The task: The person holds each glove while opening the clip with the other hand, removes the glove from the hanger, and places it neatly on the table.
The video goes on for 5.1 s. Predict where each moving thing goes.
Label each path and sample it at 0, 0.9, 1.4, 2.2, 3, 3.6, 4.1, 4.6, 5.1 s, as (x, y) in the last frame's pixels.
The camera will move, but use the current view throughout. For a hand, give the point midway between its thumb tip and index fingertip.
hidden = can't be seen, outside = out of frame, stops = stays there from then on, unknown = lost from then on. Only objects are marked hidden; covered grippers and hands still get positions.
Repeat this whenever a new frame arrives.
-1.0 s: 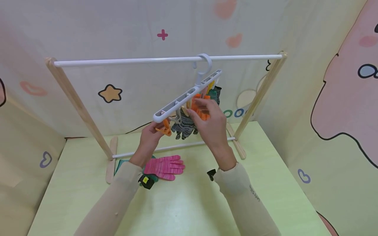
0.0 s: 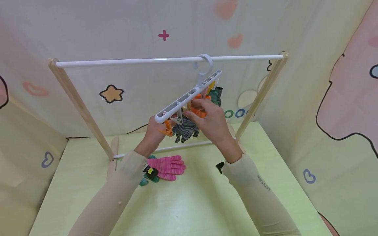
grey striped glove: (186, 129) (185, 129) (187, 130) (186, 131) (180, 134) (170, 138) (161, 140) (153, 144) (143, 150)
left hand: (178, 119) (179, 117) (182, 124) (182, 127) (179, 130) (170, 132) (162, 134) (153, 138) (142, 146)

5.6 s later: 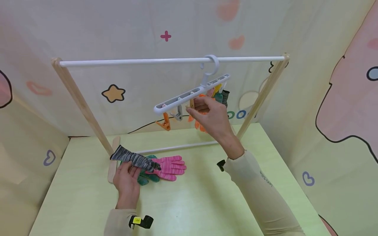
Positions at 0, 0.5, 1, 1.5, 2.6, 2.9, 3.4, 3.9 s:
grey striped glove: (135, 159) (133, 174) (134, 181) (134, 187) (136, 189) (140, 189) stops
left hand: (136, 157) (133, 172) (134, 178) (134, 188) (135, 191) (135, 188) (137, 170) (146, 156)

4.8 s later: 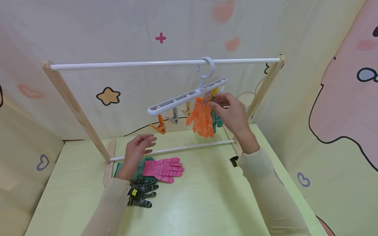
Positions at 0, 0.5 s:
left hand: (157, 135) (164, 127)

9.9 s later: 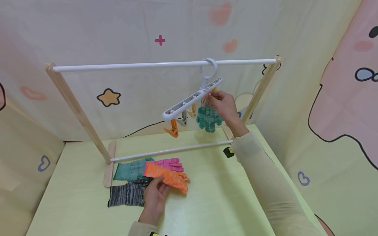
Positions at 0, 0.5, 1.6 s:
orange glove: (167, 177) (168, 184) hidden
left hand: (166, 171) (165, 181) unknown

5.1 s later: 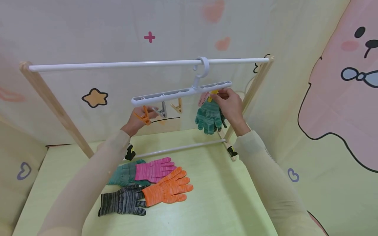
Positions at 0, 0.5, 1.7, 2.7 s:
left hand: (162, 113) (164, 110) (177, 108) unknown
right hand: (215, 96) (211, 95) (203, 90) unknown

